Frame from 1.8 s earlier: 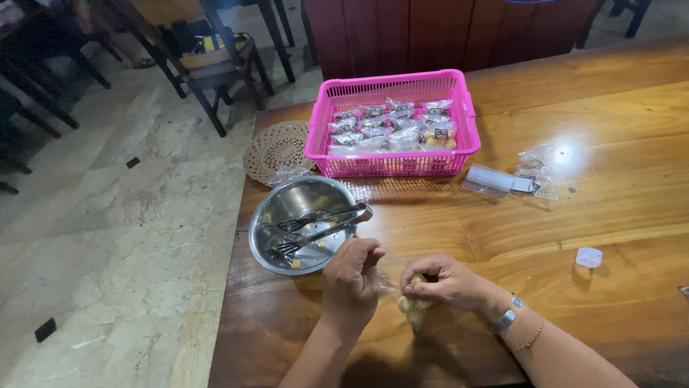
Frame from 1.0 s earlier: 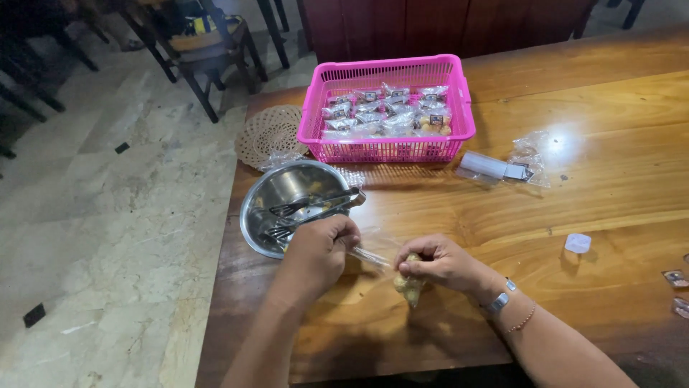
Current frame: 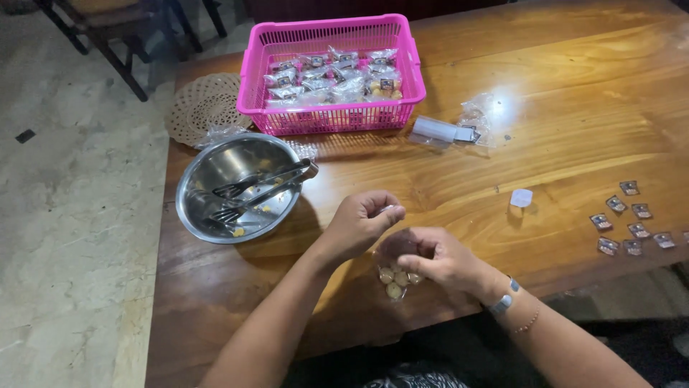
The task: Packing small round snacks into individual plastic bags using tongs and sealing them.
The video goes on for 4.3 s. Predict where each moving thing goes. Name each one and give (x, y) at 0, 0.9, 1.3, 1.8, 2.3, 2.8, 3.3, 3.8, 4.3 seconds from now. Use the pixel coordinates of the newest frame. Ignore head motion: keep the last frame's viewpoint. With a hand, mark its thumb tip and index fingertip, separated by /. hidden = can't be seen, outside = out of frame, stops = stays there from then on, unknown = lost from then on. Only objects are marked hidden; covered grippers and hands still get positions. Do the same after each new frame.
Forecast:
clear plastic bag of round yellow snacks: (395, 274) (399, 267) (399, 264) (394, 255) (394, 258) (385, 262) (388, 265) (390, 262) (389, 259)
left hand: (402, 209)/(404, 216) (381, 207)/(378, 201) (371, 213)/(372, 191) (363, 210)/(366, 192) (378, 207)/(377, 198) (366, 195)/(361, 195) (376, 202)/(373, 201) (369, 213)/(371, 204) (367, 217)/(372, 204)
right hand: (387, 257)/(383, 255) (397, 236)/(382, 238) (402, 232)/(385, 230) (384, 212)/(379, 211) (384, 224)/(384, 214) (384, 253)/(379, 232) (386, 232)/(376, 217) (386, 229)/(381, 221) (386, 222)/(382, 217)

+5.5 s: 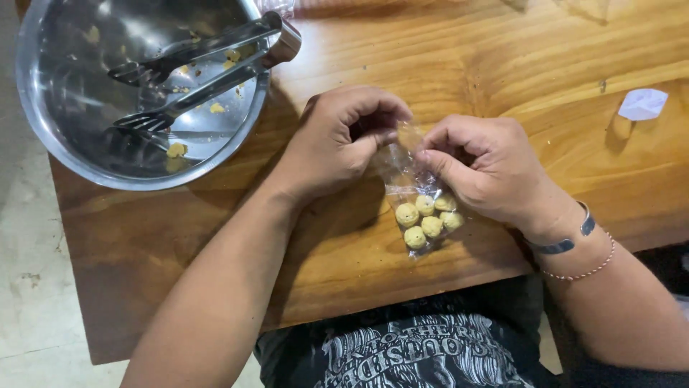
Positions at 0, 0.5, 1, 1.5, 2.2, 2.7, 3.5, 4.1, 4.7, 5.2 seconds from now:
left hand: (389, 136)/(409, 122) (399, 118)/(402, 106) (387, 126)/(399, 108) (388, 120)/(397, 111) (394, 138)/(405, 136) (411, 137)/(402, 138) (394, 137)/(407, 126) (393, 133)/(403, 139) (396, 142)/(404, 136) (396, 132)/(405, 136)
right hand: (418, 154)/(421, 161) (423, 136)/(416, 126) (432, 136)/(429, 124) (415, 144)/(417, 142) (420, 157)/(409, 155) (414, 159)/(409, 154) (410, 149)/(412, 150) (419, 157)/(411, 157) (418, 160)/(413, 155) (418, 154)/(416, 152)

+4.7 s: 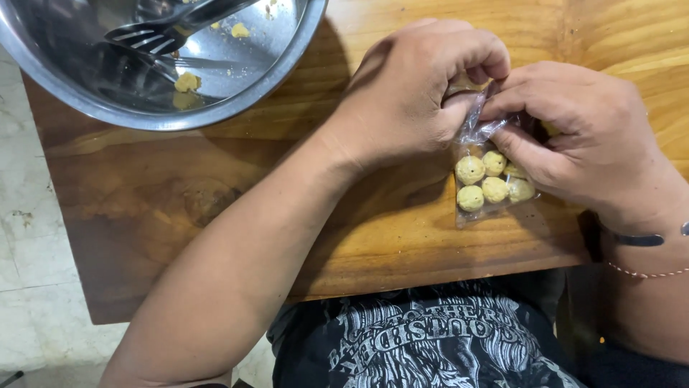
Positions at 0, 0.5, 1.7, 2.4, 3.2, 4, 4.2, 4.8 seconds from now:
clear plastic bag of round yellow snacks: (490, 168) (489, 171) (489, 168) (498, 150) (501, 150) (499, 148) (498, 145) (492, 142)
left hand: (473, 97)/(491, 89) (474, 83)/(491, 90) (456, 70)/(488, 76) (450, 34)/outside (467, 19)/outside (467, 31)/outside (467, 23)/outside (464, 25)/outside
right hand: (489, 123)/(484, 116) (488, 115)/(487, 113) (489, 98)/(499, 93) (515, 68)/(520, 56) (485, 151)/(512, 15) (518, 73)/(516, 47) (520, 67)/(514, 55) (518, 69)/(514, 42)

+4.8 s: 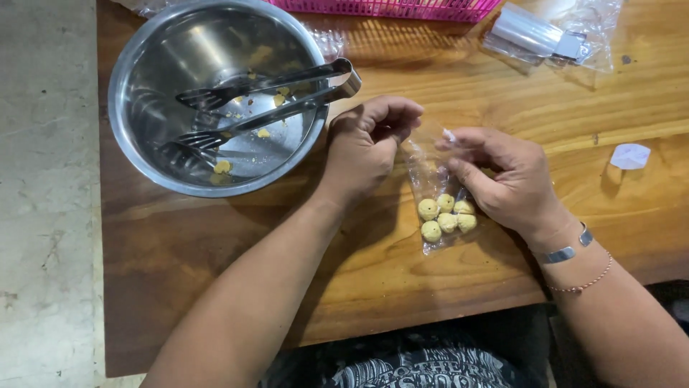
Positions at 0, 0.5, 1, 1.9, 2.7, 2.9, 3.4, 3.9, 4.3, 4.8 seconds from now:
clear plastic bag of round yellow snacks: (441, 203) (442, 205) (439, 203) (441, 200) (439, 197) (438, 198) (441, 199) (438, 196) (433, 191) (436, 190)
left hand: (413, 129)/(423, 113) (419, 142)/(431, 130) (403, 139)/(426, 124) (402, 131)/(419, 119) (427, 145)/(429, 111) (413, 148)/(429, 120) (407, 146)/(433, 135) (422, 139)/(415, 74) (423, 159)/(418, 126) (431, 163)/(435, 152)
right hand: (450, 155)/(443, 139) (445, 163)/(435, 166) (450, 173)/(433, 164) (456, 155)/(446, 147) (444, 164)/(433, 164) (449, 164)/(433, 166) (442, 150)/(429, 134) (436, 162)/(432, 151) (450, 150)/(443, 141) (443, 150)/(439, 143)

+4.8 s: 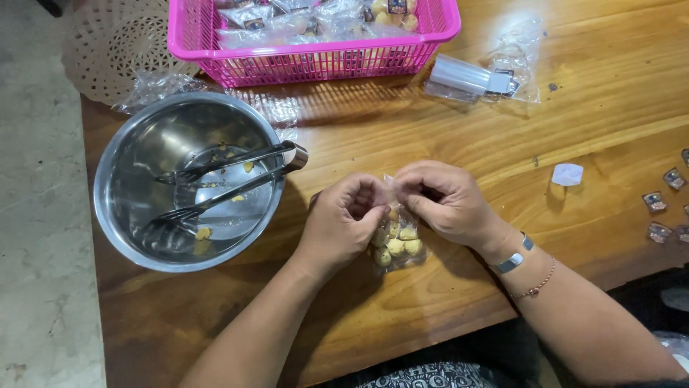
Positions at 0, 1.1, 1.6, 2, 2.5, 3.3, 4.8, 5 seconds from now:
clear plastic bag of round yellow snacks: (395, 232) (398, 231) (394, 230) (396, 237) (395, 242) (400, 251) (403, 246) (407, 247)
left hand: (388, 207)/(389, 198) (386, 205)/(390, 198) (381, 202)/(387, 181) (391, 218)/(395, 199) (379, 219)/(389, 229) (397, 241)/(391, 236) (401, 253)/(393, 235) (391, 248)/(401, 234)
right hand: (396, 195)/(391, 191) (406, 205)/(402, 156) (399, 212)/(401, 171) (400, 208)/(407, 208) (408, 208)/(406, 220) (401, 219)/(405, 229) (414, 219)/(409, 220) (414, 216)/(412, 221)

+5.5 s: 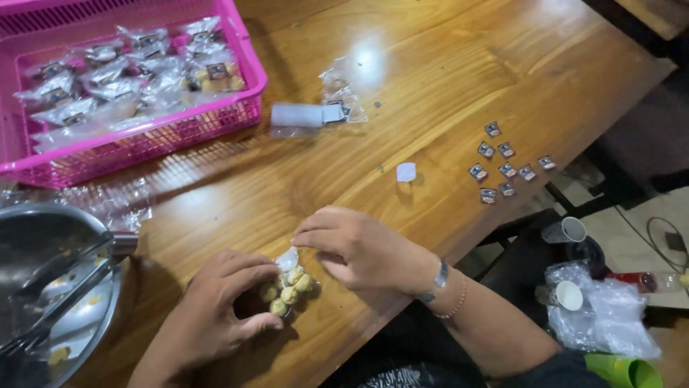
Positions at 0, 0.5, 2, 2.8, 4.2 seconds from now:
clear plastic bag of round yellow snacks: (285, 289) (287, 289) (279, 293) (285, 287) outside
small black label sticker: (493, 129) (493, 129) (286, 282) hidden outside
left hand: (286, 325)/(280, 271) (280, 331)/(282, 276) (281, 315)/(277, 291) (287, 296)/(286, 276) (254, 259)/(254, 242)
right hand: (318, 254)/(294, 245) (526, 122)/(505, 113) (291, 280)/(291, 274) (297, 298)/(294, 273) outside

